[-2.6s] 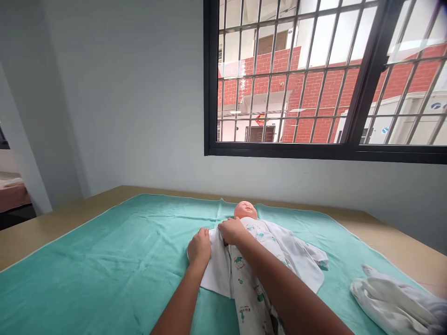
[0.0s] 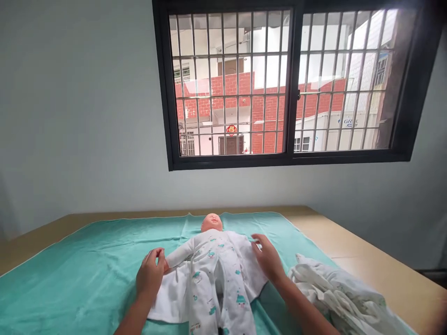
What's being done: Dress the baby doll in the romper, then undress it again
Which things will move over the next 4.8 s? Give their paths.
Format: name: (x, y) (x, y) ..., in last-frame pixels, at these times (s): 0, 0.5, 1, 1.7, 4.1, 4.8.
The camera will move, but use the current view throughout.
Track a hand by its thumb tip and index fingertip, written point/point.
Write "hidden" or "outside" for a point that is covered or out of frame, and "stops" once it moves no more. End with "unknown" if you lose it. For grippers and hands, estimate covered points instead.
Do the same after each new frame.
baby doll: (215, 249) (217, 250) (212, 250) (196, 254) (200, 258) (200, 258)
plain white baby top: (180, 284) (247, 263) (248, 258) (241, 267) (251, 267) (251, 267)
white baby pants with teal print: (219, 293) (219, 293) (219, 293) (219, 293) outside outside
left hand: (165, 253)/(166, 253) (239, 244)/(234, 239) (241, 247)/(236, 236) (219, 240)/(216, 233) (185, 251)/(185, 249) (186, 264)/(183, 271)
right hand: (254, 243)/(247, 237) (267, 246)/(265, 249) (264, 239)/(261, 242) (279, 239)/(276, 240) unknown

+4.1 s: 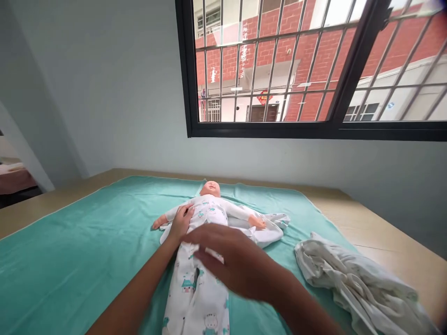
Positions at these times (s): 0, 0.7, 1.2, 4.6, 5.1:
white baby pants with teal print: (198, 284) (171, 277) (169, 277) (187, 295) (184, 303)
left hand: (194, 207)/(195, 206) (194, 217)/(191, 222) (199, 231)/(189, 231) unknown

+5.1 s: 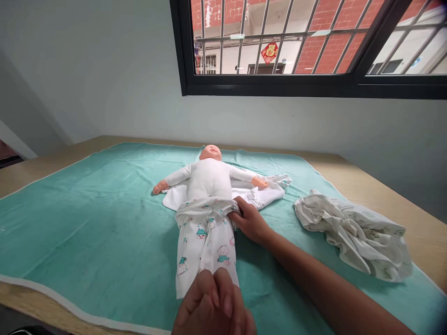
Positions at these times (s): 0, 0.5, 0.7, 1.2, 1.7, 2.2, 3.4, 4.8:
white baby pants with teal print: (206, 240) (209, 246) (208, 249) (208, 250) (209, 251) stops

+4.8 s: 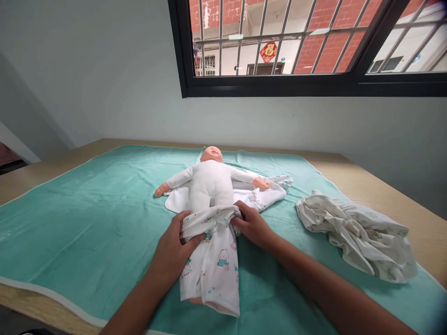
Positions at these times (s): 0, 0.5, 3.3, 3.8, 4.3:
white baby pants with teal print: (210, 256) (212, 257) (180, 331) (126, 242) (148, 211)
left hand: (201, 230)/(192, 214) (193, 233)/(191, 222) outside/(163, 263) (102, 224)/(113, 214) (161, 239)/(166, 226)
right hand: (232, 219)/(233, 218) (226, 239)/(231, 238) unknown

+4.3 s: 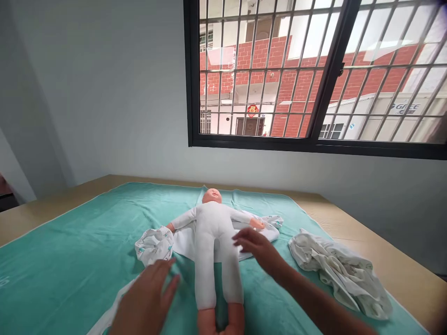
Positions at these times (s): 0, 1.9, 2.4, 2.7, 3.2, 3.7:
baby doll: (214, 221) hidden (138, 207) stops
plain white baby top: (237, 237) (237, 237) (237, 237) (237, 237) (227, 235) (236, 233)

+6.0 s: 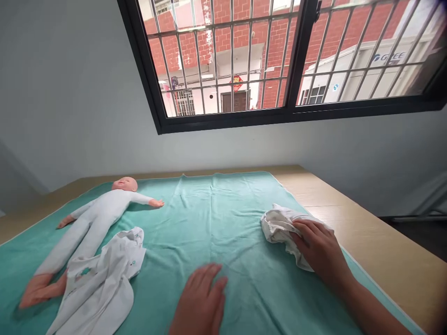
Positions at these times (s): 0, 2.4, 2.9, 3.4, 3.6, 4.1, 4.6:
off-white patterned romper: (293, 233) hidden (288, 255) (289, 251) (291, 248) (284, 253) (297, 237)

